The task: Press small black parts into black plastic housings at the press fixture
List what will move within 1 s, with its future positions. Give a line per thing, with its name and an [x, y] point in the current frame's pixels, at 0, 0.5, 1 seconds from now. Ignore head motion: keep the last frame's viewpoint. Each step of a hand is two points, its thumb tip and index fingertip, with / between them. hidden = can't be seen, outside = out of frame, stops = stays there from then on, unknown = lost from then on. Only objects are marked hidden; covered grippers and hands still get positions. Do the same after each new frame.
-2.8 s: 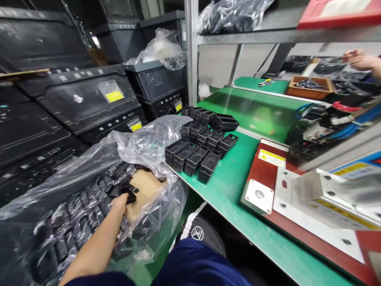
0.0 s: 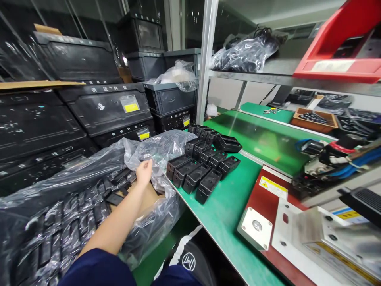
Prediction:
small black pin: hidden [150, 175] [251, 189]
left hand: [152, 161]/[152, 163] [147, 170]/[147, 172] [250, 199]/[251, 193]

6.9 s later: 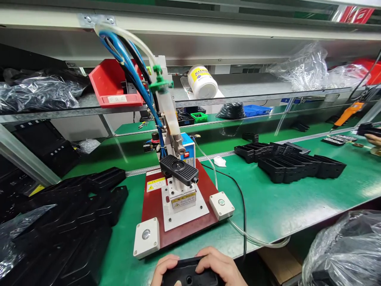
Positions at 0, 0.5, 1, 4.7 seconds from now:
black plastic housing: [189, 275] [182, 196] [187, 166] hidden
right hand: outside/[196, 276] [187, 217]/[186, 205] [180, 171]/[180, 171] [261, 202]/[259, 205]

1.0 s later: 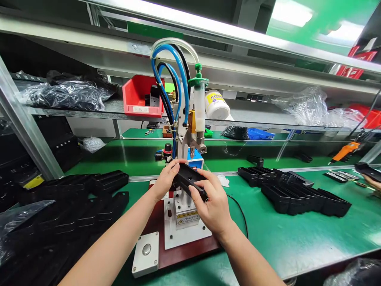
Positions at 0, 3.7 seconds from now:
right hand: [194, 186]/[193, 186] [264, 231]/[262, 235]

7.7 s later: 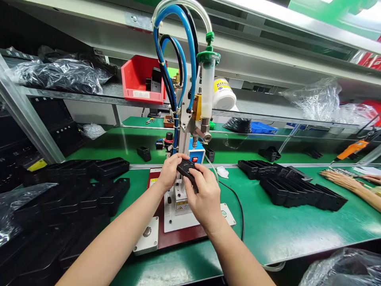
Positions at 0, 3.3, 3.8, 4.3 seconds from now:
small black pin: hidden hidden outside [125, 204]
left hand: [182, 158]/[187, 159] outside outside [128, 212]/[123, 203]

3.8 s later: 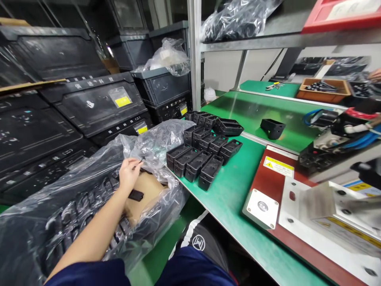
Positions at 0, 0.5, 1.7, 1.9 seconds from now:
small black pin: [141, 162] [289, 178] hidden hidden
left hand: [141, 161]/[140, 163] [283, 187]/[294, 177] [279, 213]/[292, 200] [265, 222]/[278, 214]

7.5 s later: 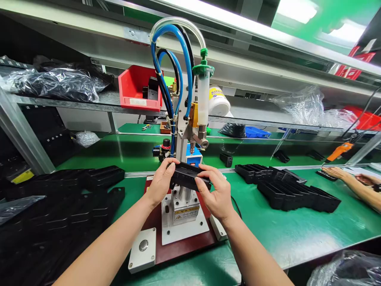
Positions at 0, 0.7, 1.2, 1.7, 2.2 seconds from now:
black plastic housing: [190, 176] [189, 174] [189, 175] [193, 173] [195, 237]
left hand: [174, 163]/[178, 165] [173, 166]/[181, 163] [173, 165]/[181, 165] [173, 158]/[179, 159] [159, 229]/[167, 210]
right hand: [198, 178]/[197, 178] [204, 176]/[196, 181] [204, 172]/[196, 180] [197, 182]/[205, 162] [220, 258]/[217, 232]

